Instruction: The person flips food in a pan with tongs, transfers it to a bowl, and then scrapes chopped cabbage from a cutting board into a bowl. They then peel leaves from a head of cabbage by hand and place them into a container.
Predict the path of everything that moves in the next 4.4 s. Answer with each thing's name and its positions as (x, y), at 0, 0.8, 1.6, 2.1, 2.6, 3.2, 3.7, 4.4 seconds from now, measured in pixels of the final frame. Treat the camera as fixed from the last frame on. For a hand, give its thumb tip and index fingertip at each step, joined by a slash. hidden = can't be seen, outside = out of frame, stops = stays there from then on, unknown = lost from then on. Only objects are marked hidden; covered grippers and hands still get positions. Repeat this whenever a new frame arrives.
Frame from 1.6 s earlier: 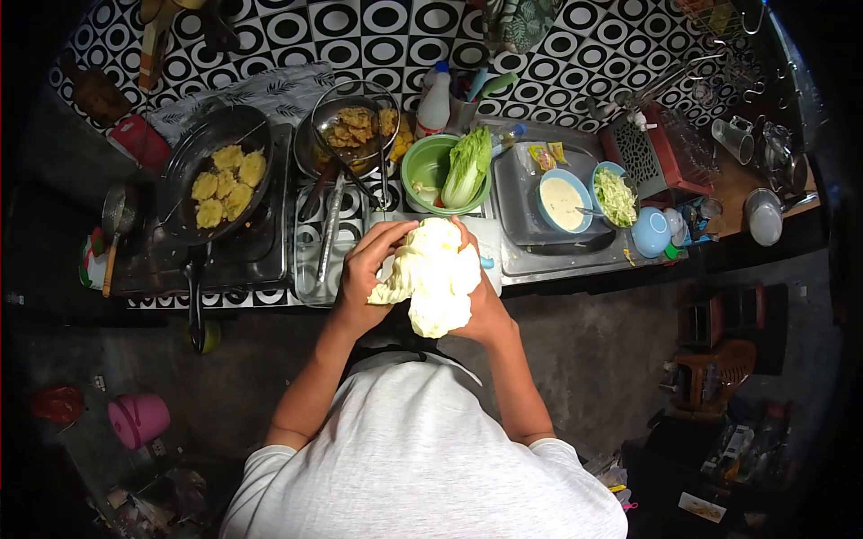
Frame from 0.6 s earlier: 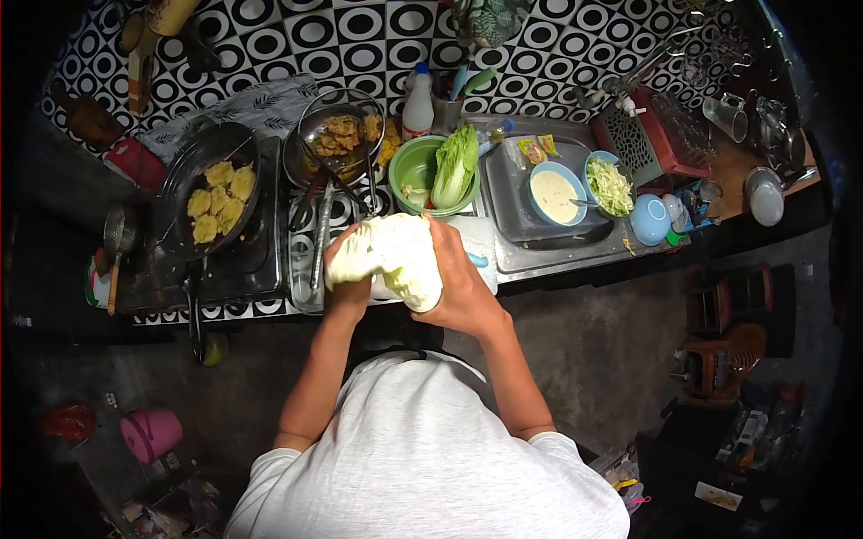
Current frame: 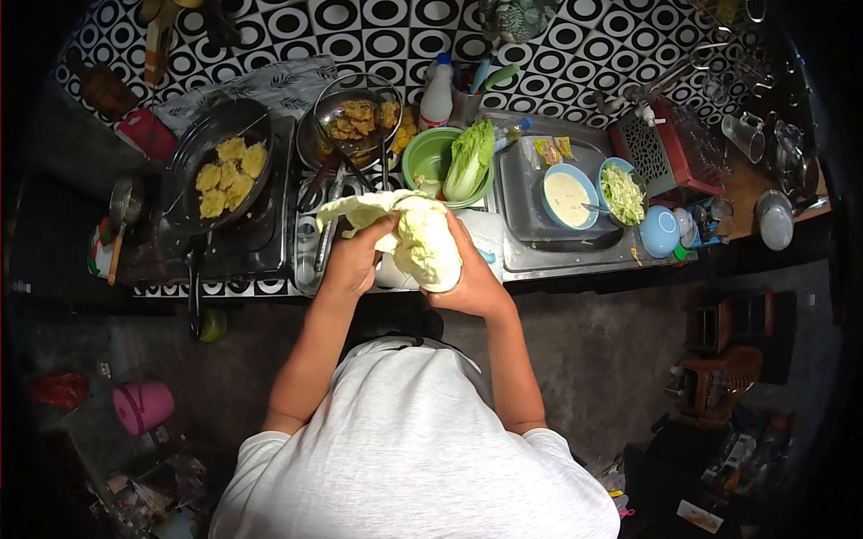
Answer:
pale cabbage head: (429, 245) (457, 217) (425, 165) stops
pale cabbage leaf: (361, 209) (362, 196) (354, 248) (365, 303) (340, 261) (336, 255) (338, 259) (344, 260)
left hand: (391, 219)/(393, 202) (373, 217)/(378, 214) (352, 260)/(354, 251) (352, 301)/(358, 300) (332, 269)/(330, 271) (332, 258)/(320, 259) (332, 261)/(320, 256) (334, 258)/(334, 250)
right hand: (427, 291)/(442, 204) (445, 249)/(467, 196) (428, 167)/(455, 146) (390, 263)/(391, 234) (346, 275)/(354, 271) (342, 262)/(340, 249) (337, 266)/(337, 253) (341, 269)/(348, 241)

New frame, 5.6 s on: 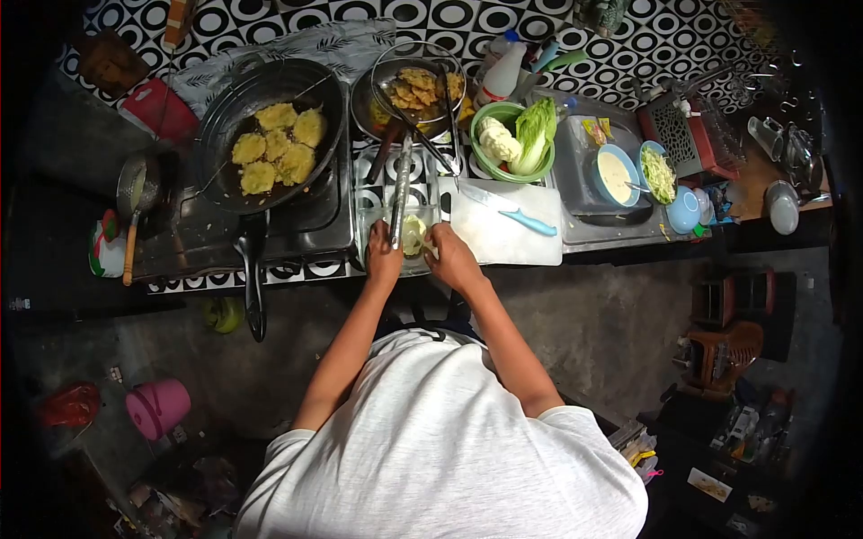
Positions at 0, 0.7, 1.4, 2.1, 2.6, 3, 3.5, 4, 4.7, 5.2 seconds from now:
pale cabbage leaf: (411, 234) (413, 220) (403, 241) (409, 256) (428, 258) (430, 250) (436, 246) (450, 227) (444, 230) (441, 235)
left hand: (394, 235)/(387, 227) (390, 235)/(384, 232) (391, 238)/(381, 233) (396, 251)/(403, 256) (418, 255)/(425, 257) (409, 253)/(432, 253) (413, 242)/(433, 251) (402, 285)/(394, 264) (407, 295)/(394, 263) (411, 291)/(396, 254)
right hand: (429, 255)/(430, 238) (404, 251)/(401, 235) (407, 238)/(403, 224) (437, 246)/(424, 221) (458, 234)/(454, 206) (457, 239)/(446, 204) (449, 265)/(443, 226) (442, 249)/(443, 230) (433, 251)/(439, 232) (431, 254)/(437, 233)

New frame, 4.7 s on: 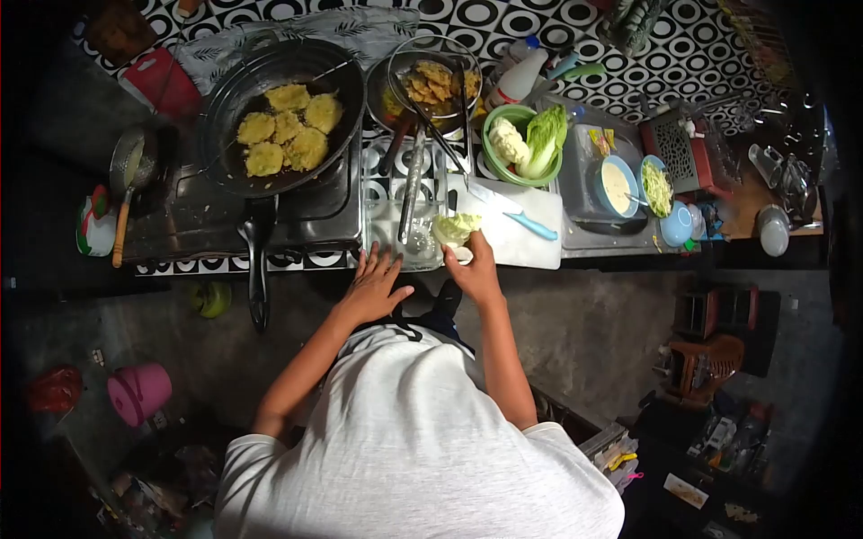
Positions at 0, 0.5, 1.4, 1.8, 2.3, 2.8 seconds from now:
pale cabbage leaf: (454, 228) (452, 233) (479, 238) (484, 231) (495, 228) (505, 232)
left hand: (411, 291)/(398, 257) (417, 287)/(401, 248) (463, 226)/(468, 227) (480, 241)/(475, 223) (493, 241)/(487, 221) (499, 246)/(498, 225)
right hand: (442, 248)/(450, 229) (441, 251)/(449, 230) (494, 259)/(498, 229) (534, 245)/(545, 201) (525, 243)/(524, 213) (536, 233)/(535, 226)

